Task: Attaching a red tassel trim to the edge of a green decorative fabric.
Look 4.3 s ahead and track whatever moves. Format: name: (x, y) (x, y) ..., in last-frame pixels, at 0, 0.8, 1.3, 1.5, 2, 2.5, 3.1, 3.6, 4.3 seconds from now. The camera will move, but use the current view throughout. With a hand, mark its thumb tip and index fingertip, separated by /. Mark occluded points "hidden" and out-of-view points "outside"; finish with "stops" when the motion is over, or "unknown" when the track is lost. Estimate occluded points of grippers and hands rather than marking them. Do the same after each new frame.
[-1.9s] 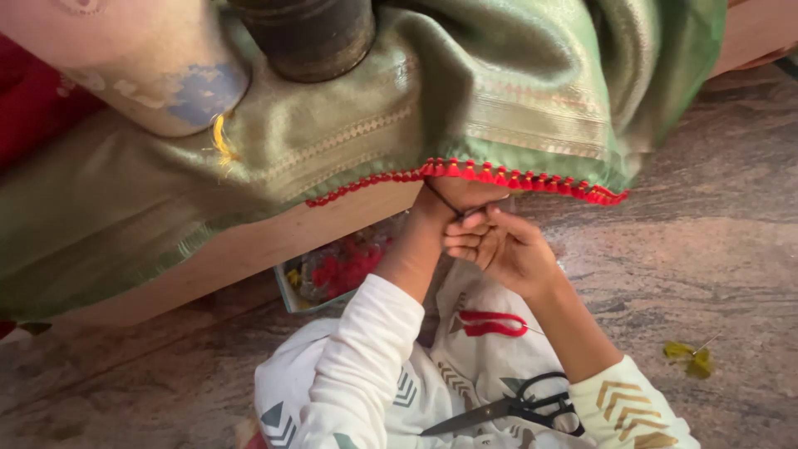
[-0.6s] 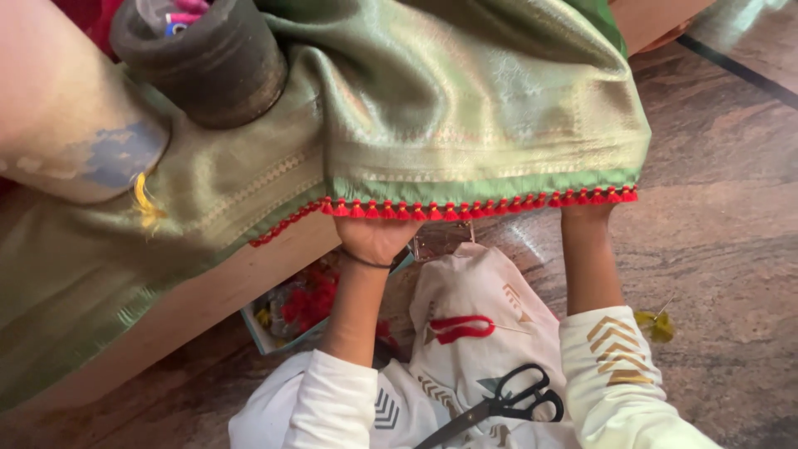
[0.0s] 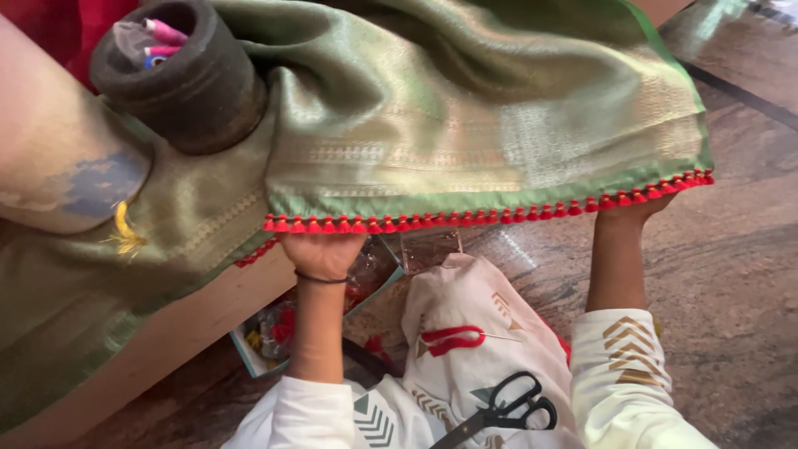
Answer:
green fabric with red tassel trim: (380, 125) (371, 134) (362, 130) (363, 127) (370, 132) (376, 136) (387, 135) (389, 139) (379, 132)
left hand: (278, 199)/(314, 165) (269, 207)/(310, 172) (373, 203)/(415, 183) (416, 190)/(469, 181) (449, 192)/(508, 178) (441, 192)/(502, 172) (432, 193)/(492, 170) (426, 193)/(486, 174) (407, 193)/(473, 171)
right hand: (679, 140)/(663, 95) (707, 146)/(687, 98) (628, 163)/(591, 133) (620, 167)/(589, 136) (640, 172)/(606, 139) (637, 172)/(606, 140) (648, 170)/(619, 136) (681, 168)/(645, 128) (717, 184)/(695, 129)

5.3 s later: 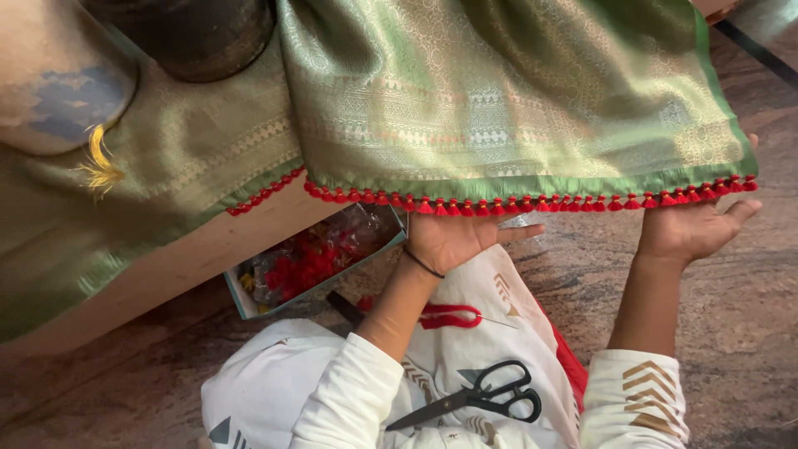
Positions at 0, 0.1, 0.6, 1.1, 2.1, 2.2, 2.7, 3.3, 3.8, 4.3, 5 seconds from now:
green fabric with red tassel trim: (399, 90) (399, 88) (401, 90) (405, 94) (419, 91) (419, 93) (407, 98) (409, 101) (418, 105) (410, 95) (387, 86)
left hand: (429, 159)/(504, 148) (429, 159)/(501, 147) (424, 159)/(502, 146) (433, 164)/(506, 156) (442, 162)/(505, 159) (441, 163)/(505, 156) (429, 163)/(500, 155) (404, 162)/(480, 148) (392, 163)/(476, 148) (405, 168)/(484, 156) (422, 151)/(505, 141)
right hand: (764, 205)/(756, 140) (764, 204)/(758, 139) (763, 202)/(757, 138) (767, 199)/(760, 135) (778, 203)/(768, 138) (783, 205)/(768, 139) (763, 171)/(754, 145) outside outside outside (627, 222)/(598, 229)

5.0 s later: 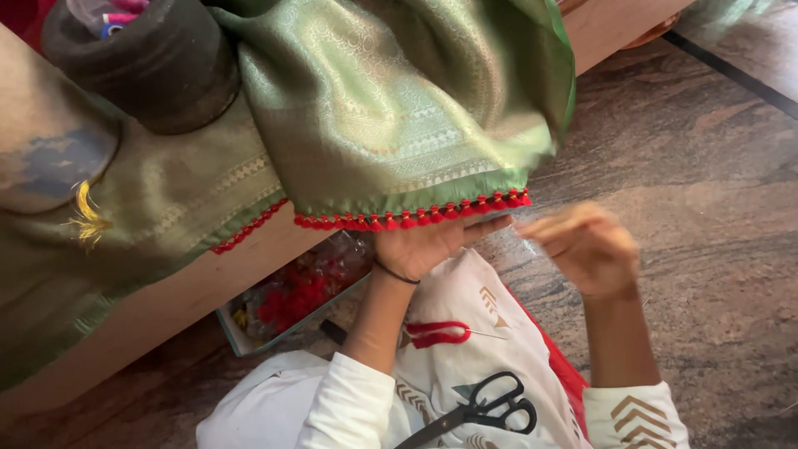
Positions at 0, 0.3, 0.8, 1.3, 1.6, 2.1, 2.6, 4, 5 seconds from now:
green fabric with red tassel trim: (355, 118) (355, 116) (356, 118) (352, 112) (351, 113) (341, 118) (337, 118) (315, 137) (309, 136)
left hand: (394, 176)/(471, 160) (402, 175)/(469, 161) (370, 173)/(441, 145) (329, 173)/(387, 136) (324, 176)/(387, 138) (344, 168)/(408, 139) (321, 173)/(392, 136) (269, 210)/(322, 174) (218, 235)/(271, 193)
right hand: (591, 226)/(566, 235) (475, 254)/(467, 236) (655, 172)/(549, 129) (657, 143)/(569, 117) (638, 142)/(552, 112) (535, 169)/(471, 173) (516, 147)/(461, 130) (573, 136)/(527, 114) (622, 126)/(529, 115)

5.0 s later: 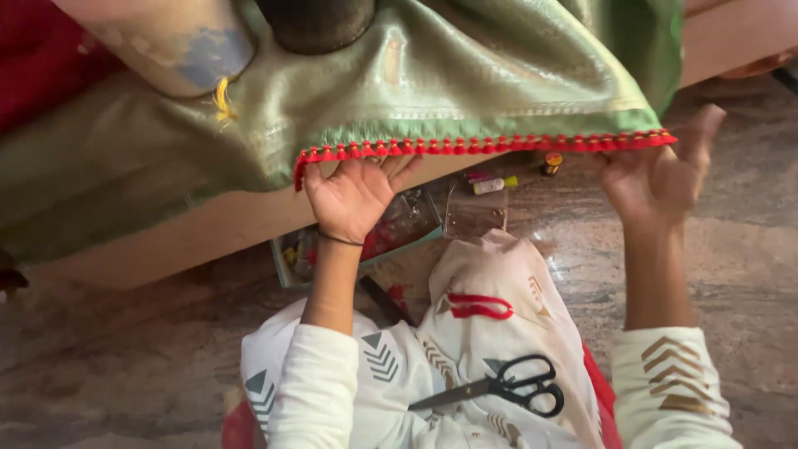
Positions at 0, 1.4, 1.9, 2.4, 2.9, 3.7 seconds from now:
green fabric with red tassel trim: (418, 75) (426, 70) (429, 73) (435, 75) (438, 77) (430, 81)
left hand: (314, 151)/(369, 123) (328, 142)/(364, 143) (308, 144)/(350, 120) (334, 143)/(383, 125) (354, 131)/(405, 115) (349, 141)/(383, 132)
right hand: (728, 120)/(632, 94) (739, 117)/(649, 105) (790, 122)/(691, 91) outside/(711, 65) outside/(731, 90) (645, 145)/(644, 125)

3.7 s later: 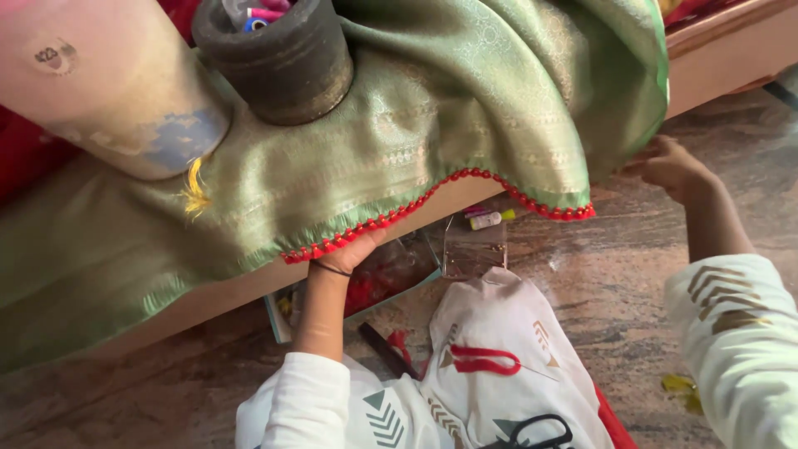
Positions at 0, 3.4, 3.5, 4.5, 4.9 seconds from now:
left hand: (329, 191)/(362, 180) (334, 198)/(378, 180) (332, 195)/(383, 172) (409, 161)/(462, 149) (385, 171)/(435, 156)
right hand: (621, 172)/(619, 152) outside/(787, 73) (784, 94)/(767, 82) (472, 219)/(458, 220) (629, 144)/(588, 113)

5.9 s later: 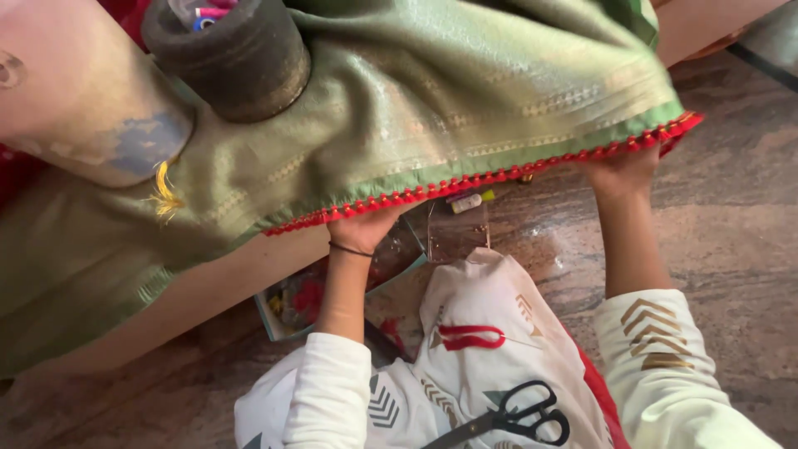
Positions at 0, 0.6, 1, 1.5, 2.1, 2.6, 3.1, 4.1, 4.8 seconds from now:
green fabric with red tassel trim: (393, 112) (393, 117) (389, 117) (388, 116) (383, 120) (372, 127) (362, 132) (360, 144) (365, 138)
left hand: (328, 172)/(379, 144) (318, 170)/(372, 141) (333, 158)/(383, 139) (329, 161)/(371, 140) (323, 170)/(366, 145) (314, 170)/(358, 141) (358, 163)/(420, 149) (329, 175)/(401, 150) (321, 181)/(389, 167)
right hand: (683, 110)/(630, 81) (708, 102)/(667, 67) (690, 107)/(653, 68) (695, 104)/(659, 66) (691, 105)/(654, 80) (675, 115)/(644, 98) (719, 108)/(652, 90) (659, 156)/(576, 141) (691, 152)/(595, 128)

